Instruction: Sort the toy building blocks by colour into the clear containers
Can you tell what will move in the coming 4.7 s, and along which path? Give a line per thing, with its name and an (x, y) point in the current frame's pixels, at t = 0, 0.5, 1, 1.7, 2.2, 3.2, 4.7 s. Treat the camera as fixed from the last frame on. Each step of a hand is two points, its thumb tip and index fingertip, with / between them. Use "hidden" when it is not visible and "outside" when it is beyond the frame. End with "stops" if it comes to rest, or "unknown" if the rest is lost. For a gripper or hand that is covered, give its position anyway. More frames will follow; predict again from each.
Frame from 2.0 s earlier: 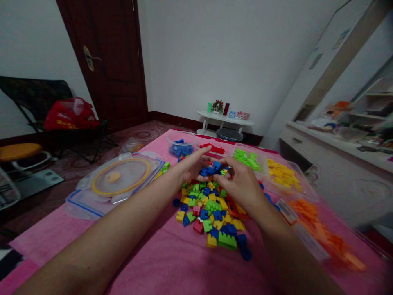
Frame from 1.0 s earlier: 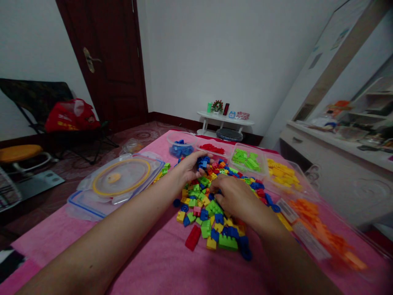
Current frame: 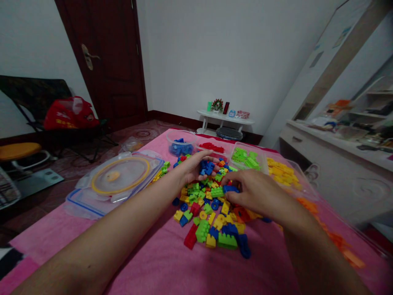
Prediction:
handful of green blocks: hidden hidden hidden (226, 173) (234, 166) hidden hidden
left hand: (213, 152)/(219, 162) (212, 153)/(215, 155) (199, 135)/(197, 131) (207, 157)/(207, 158) (196, 172)/(196, 170) (215, 148)/(217, 150) (228, 195)/(231, 193)
right hand: (229, 192)/(222, 185) (241, 156)/(239, 148) (243, 162)/(239, 158) (220, 175)/(219, 167) (226, 162)/(226, 165) unknown

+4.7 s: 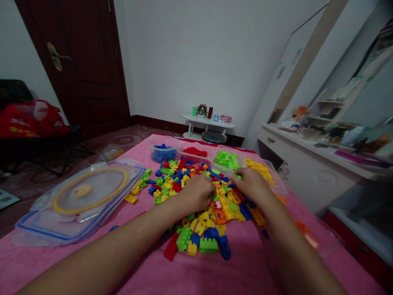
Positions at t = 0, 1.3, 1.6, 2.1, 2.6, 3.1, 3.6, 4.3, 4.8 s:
handful of green blocks: (236, 176) (229, 174) (220, 178) (229, 171) (232, 157) hidden hidden hidden hidden
small red blocks: hidden hidden hidden hidden hidden hidden (201, 178) (202, 188) (201, 190)
left hand: (209, 198)/(213, 196) (208, 194)/(209, 191) (212, 169)/(212, 166) (187, 142)/(189, 142) (177, 161)/(177, 154) (186, 168)/(185, 168) (181, 174)/(182, 172) (175, 190)/(178, 185) (199, 162)/(195, 164)
right hand: (230, 176)/(233, 177) (224, 168)/(225, 164) (222, 164)/(217, 170) (231, 159)/(227, 161) (231, 149)/(225, 152) (203, 180)/(199, 164) (203, 181)/(202, 177) (204, 196)/(203, 189) (201, 197)/(197, 188)

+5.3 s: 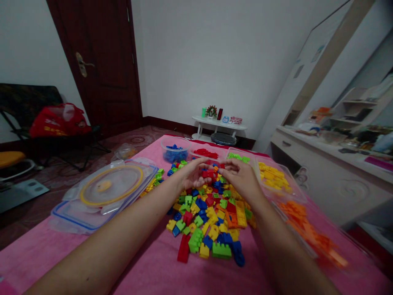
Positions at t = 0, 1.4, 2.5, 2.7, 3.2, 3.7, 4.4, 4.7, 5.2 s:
handful of red blocks: (209, 175) hidden (198, 173) (206, 178) (205, 174) (202, 147) hidden hidden hidden
left hand: (209, 160)/(213, 168) (208, 159)/(206, 170) (208, 156)/(212, 169) (209, 157)/(218, 174) (210, 163)/(217, 168) (203, 123)/(206, 135) (205, 173)/(206, 171) (204, 174)/(205, 172) (199, 193)/(205, 184)
right hand: (220, 171)/(219, 166) (217, 188)/(208, 181) (222, 176)/(225, 175) (216, 165)/(219, 162) (234, 151)/(229, 153) (272, 142)/(260, 147) (236, 201)/(239, 197) (235, 210)/(231, 199) (240, 185)/(239, 181)

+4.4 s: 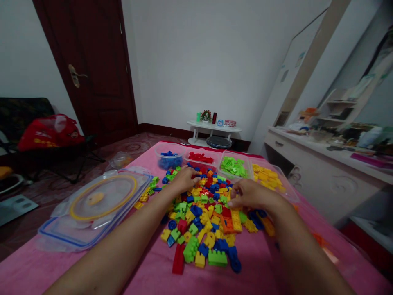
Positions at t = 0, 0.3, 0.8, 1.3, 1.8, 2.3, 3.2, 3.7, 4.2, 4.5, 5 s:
handful of yellow blocks: hidden hidden (235, 185) (231, 180) (224, 182) (222, 190) (246, 173) (257, 164) hidden hidden hidden
clear container of orange blocks: (316, 239) (316, 239) (316, 239) (316, 239) (316, 239) (316, 239) (316, 239) (316, 239) (316, 239) (300, 235) (290, 225)
left hand: (200, 179)/(201, 176) (198, 179)/(200, 178) (194, 199)/(200, 190) (202, 183)/(201, 181) (220, 176)/(221, 168) (211, 158)/(211, 163) (223, 178)/(228, 176) (218, 170)/(224, 161) (214, 175)/(218, 174) (213, 176)/(218, 174) (215, 178)/(220, 176)
right hand: (230, 205)/(233, 200) (230, 215)/(226, 203) (234, 188)/(233, 184) (224, 185)/(226, 178) (229, 164)/(219, 171) (213, 173)/(214, 174) unknown

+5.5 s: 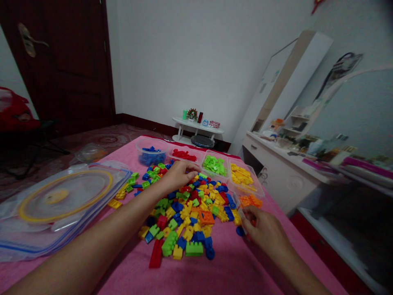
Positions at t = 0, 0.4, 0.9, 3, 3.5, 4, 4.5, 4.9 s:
flat orange block: (207, 218) (207, 218) (192, 195) hidden hidden hidden hidden hidden
left hand: (196, 174)/(201, 172) (192, 174)/(196, 172) (183, 192)/(189, 190) (187, 182)/(187, 183) (187, 183)/(189, 184) stops
right hand: (244, 214)/(243, 219) (237, 213)/(238, 211) (195, 198)/(194, 190) (254, 184)/(255, 184) (264, 213)/(255, 208) (269, 216)/(260, 216) (257, 213)/(255, 213) (255, 200)/(257, 204)

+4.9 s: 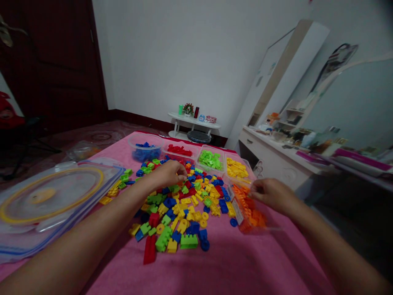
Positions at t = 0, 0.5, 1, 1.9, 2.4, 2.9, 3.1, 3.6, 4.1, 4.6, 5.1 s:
joined orange blocks: hidden hidden hidden (223, 184) (218, 195) (217, 194) (216, 199) (214, 200) (229, 188) (254, 176) hidden
left hand: (185, 178)/(185, 179) (183, 173)/(182, 175) (184, 174)/(183, 176) (218, 186)/(219, 184) (219, 195)/(223, 180) (217, 193)/(223, 187) (212, 190)/(222, 189) (221, 204)/(217, 192) (204, 181)/(214, 178) (178, 165)/(184, 163) (168, 166)/(172, 165)
right hand: (249, 192)/(252, 196) (248, 192)/(240, 191) (249, 190)/(243, 188) (227, 189)/(227, 186) unknown

